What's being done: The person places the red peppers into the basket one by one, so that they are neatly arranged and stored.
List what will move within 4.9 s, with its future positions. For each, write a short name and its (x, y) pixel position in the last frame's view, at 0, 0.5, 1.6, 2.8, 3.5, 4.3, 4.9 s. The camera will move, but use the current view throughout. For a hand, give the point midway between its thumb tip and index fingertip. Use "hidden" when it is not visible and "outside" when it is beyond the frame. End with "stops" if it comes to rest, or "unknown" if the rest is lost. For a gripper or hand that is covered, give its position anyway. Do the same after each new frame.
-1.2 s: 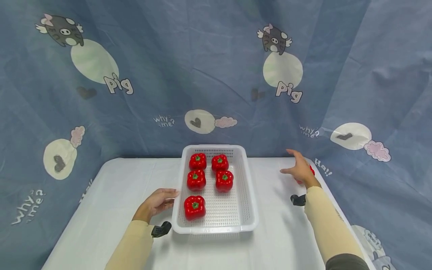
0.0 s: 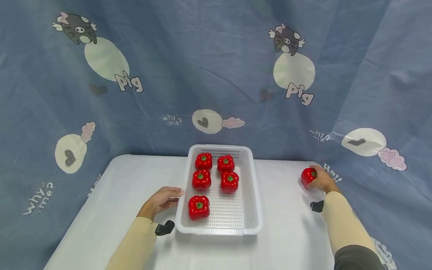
red bell pepper: (309, 178) (306, 179) (292, 185) (281, 184) (269, 184) (249, 187) (239, 193)
right hand: (302, 176) (300, 177) (285, 180) (273, 179) (262, 180) (242, 183) (232, 189)

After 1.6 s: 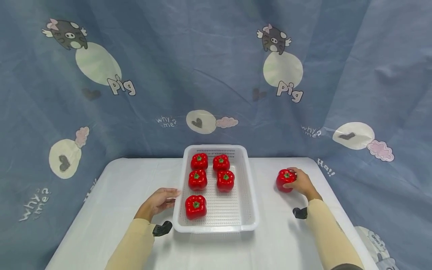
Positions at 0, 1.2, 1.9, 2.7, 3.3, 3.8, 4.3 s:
red bell pepper: (286, 181) (274, 180) (262, 181) (244, 184) (234, 191) (230, 197) (230, 201)
right hand: (279, 176) (267, 176) (256, 177) (237, 181) (227, 187) (223, 194) (223, 198)

